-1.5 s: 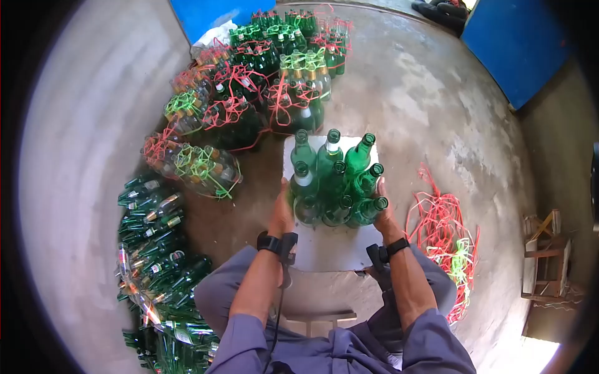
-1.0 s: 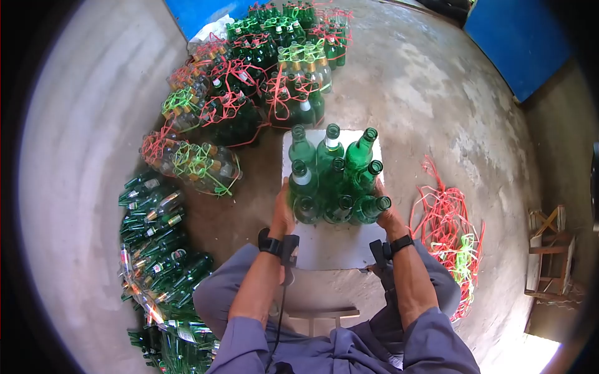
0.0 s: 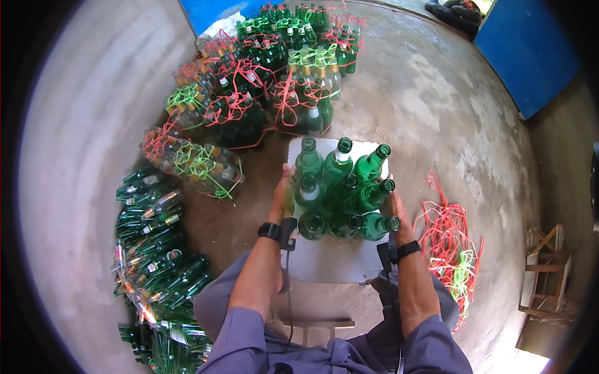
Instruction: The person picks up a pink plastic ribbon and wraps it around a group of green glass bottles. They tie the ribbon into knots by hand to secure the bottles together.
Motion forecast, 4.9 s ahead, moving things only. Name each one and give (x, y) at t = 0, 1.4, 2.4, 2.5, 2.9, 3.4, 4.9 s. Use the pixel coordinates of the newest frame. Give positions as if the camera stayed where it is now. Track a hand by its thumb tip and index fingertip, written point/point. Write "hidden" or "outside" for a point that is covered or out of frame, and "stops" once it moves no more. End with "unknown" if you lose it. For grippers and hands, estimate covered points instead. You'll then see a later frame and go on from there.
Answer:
pink plastic ribbon: hidden hidden hidden hidden (403, 286) (402, 267) (468, 347)
left hand: (285, 163)/(306, 161) (286, 203)/(305, 196) (266, 208)/(274, 198) (260, 207)/(269, 195) (244, 243)/(252, 233) (256, 243)/(264, 238) (467, 361)/(474, 335)
right hand: (390, 176)/(371, 175) (395, 192)/(371, 186) (507, 221)/(494, 214) (493, 249)/(481, 244) (395, 300)/(393, 297) (388, 275)/(389, 274) (487, 372)/(493, 313)

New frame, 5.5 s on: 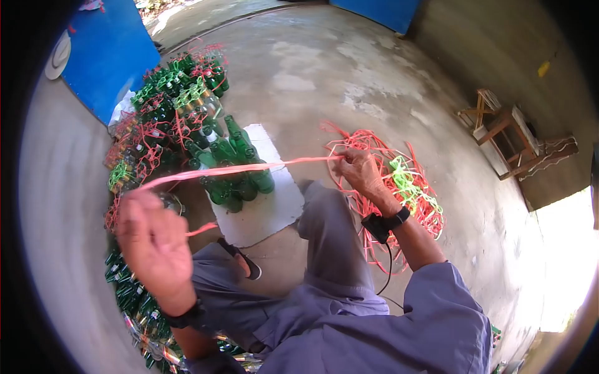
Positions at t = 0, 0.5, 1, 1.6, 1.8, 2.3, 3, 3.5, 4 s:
pink plastic ribbon: (239, 168) (250, 182) (271, 166) (249, 235) (230, 254) (165, 214) (245, 192) (276, 223) (246, 252)
left hand: (125, 206)/(148, 201) (60, 226)/(63, 204) (196, 202)/(210, 156) (221, 233)/(238, 221) (201, 232)/(229, 227) (107, 267)/(123, 272) (76, 251)/(82, 246) (167, 246)/(176, 249) (245, 256)/(248, 250)
right hand: (336, 161)/(338, 155) (399, 175)/(401, 180) (294, 139)/(289, 137) (240, 208)/(248, 202) (243, 205)/(241, 197) (300, 149)/(308, 151) (415, 126)/(415, 131) (447, 104)/(452, 95) (255, 261)/(226, 230)

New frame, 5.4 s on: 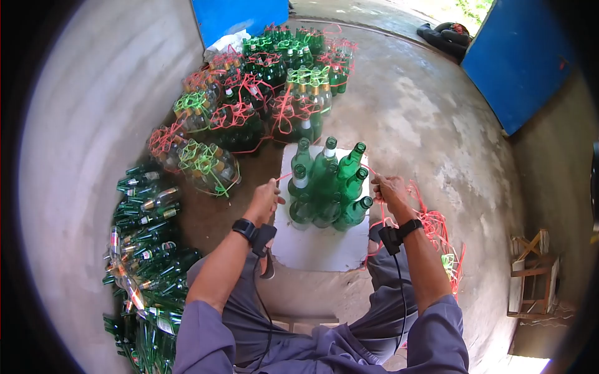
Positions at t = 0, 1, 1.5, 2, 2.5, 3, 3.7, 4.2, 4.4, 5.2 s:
pink plastic ribbon: (361, 166) (340, 255) (313, 263) (303, 247) (298, 244) (296, 243) (294, 237) (292, 231) (294, 231) (298, 235)
left hand: (273, 177)/(281, 190) (292, 235)/(297, 237) (296, 236)/(298, 241) (295, 240)/(296, 243) (296, 241)/(296, 242) (293, 242)/(294, 242) (291, 234)/(291, 234) (287, 236)/(289, 237) (291, 236)/(293, 238) (293, 235)/(293, 241)
right hand: (376, 174)/(374, 183) (340, 239)/(338, 242) (312, 253)/(309, 258) (284, 257)/(283, 262) (283, 260)/(283, 262) (303, 247)/(297, 248) (291, 248)/(287, 254) (299, 231)/(294, 232) (297, 233)/(292, 232) (298, 245)/(295, 236)

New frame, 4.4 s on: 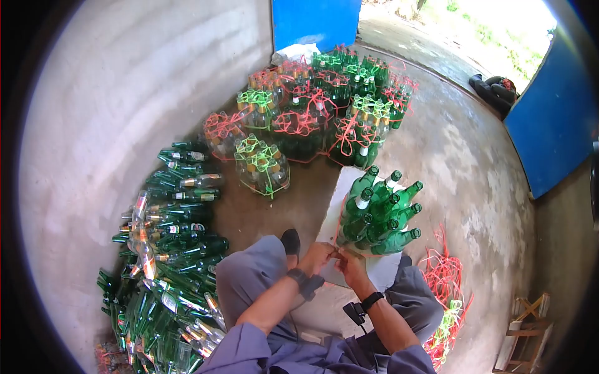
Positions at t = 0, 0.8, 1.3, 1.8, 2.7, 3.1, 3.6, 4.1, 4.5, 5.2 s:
pink plastic ribbon: (340, 246) (342, 250) (336, 247) (341, 245) (342, 245) (341, 243) (341, 244) (342, 246) (349, 245) (333, 231)
left hand: (335, 250)/(336, 252) (337, 249)/(336, 255) (331, 239)/(332, 237) (332, 224)/(326, 226) (334, 232)/(333, 238) (336, 232)/(334, 237) (334, 231)/(335, 237) (335, 241)/(337, 242) (336, 250)/(338, 245) (334, 242)/(336, 243)
right hand: (344, 248)/(338, 246) (340, 259)/(338, 250) (336, 253)/(330, 254) (346, 251)/(343, 253) (343, 252)/(340, 255) (340, 254)/(338, 257) (344, 252)/(341, 255) (340, 258)/(339, 254) (327, 250)/(326, 249) (319, 238)/(321, 236)

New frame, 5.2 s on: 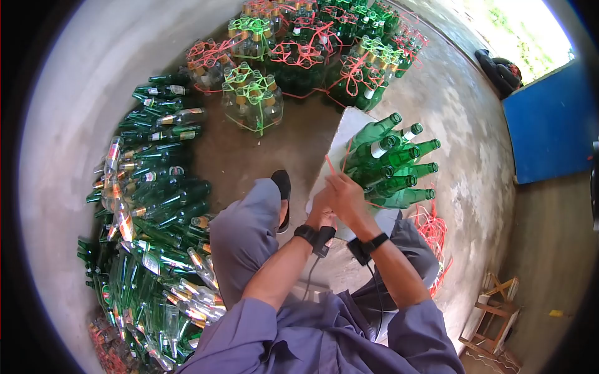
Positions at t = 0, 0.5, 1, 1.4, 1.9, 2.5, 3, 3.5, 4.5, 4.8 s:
pink plastic ribbon: (339, 180) (340, 192) stops
left hand: (337, 191)/(339, 192) (336, 188)/(338, 192) (337, 190)/(340, 195) (339, 191)/(336, 189) (337, 191)/(338, 190) (338, 189)/(338, 189) (339, 190)/(340, 193) (343, 190)/(346, 193) (337, 192)/(338, 190) (331, 186)/(330, 179)
right hand: (327, 188)/(328, 184) (343, 198)/(340, 203) (343, 193)/(341, 196) (343, 193)/(343, 195) (342, 195)/(341, 197) (341, 196)/(341, 197) (344, 197)/(340, 200) (343, 197)/(338, 200) (344, 194)/(341, 201) (348, 195)/(347, 202)

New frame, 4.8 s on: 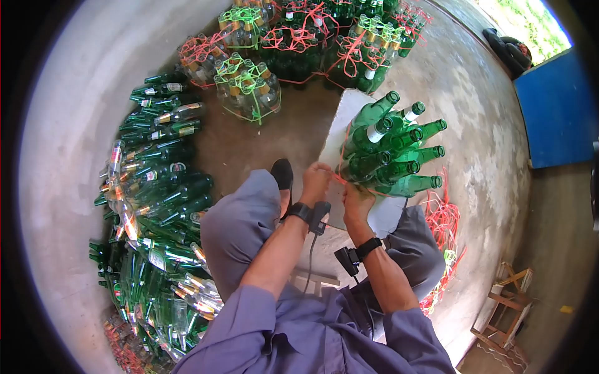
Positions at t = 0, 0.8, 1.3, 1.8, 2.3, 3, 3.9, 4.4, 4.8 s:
pink plastic ribbon: (342, 180) (338, 178) (340, 179) (341, 179) (342, 181) (339, 183) (339, 179) (338, 184) (341, 193)
left hand: (330, 174)/(328, 167) (332, 173)/(332, 169) (333, 167)/(334, 163) (323, 173)/(328, 165) (324, 164)/(322, 161) (329, 194)/(328, 191) (334, 194)/(333, 191) (342, 202)/(341, 199) (361, 234)/(363, 233)
right hand: (348, 184)/(347, 191) (342, 182)/(338, 189) (342, 184)/(338, 189) (345, 181)/(338, 189) (348, 190)/(342, 197) outside unknown

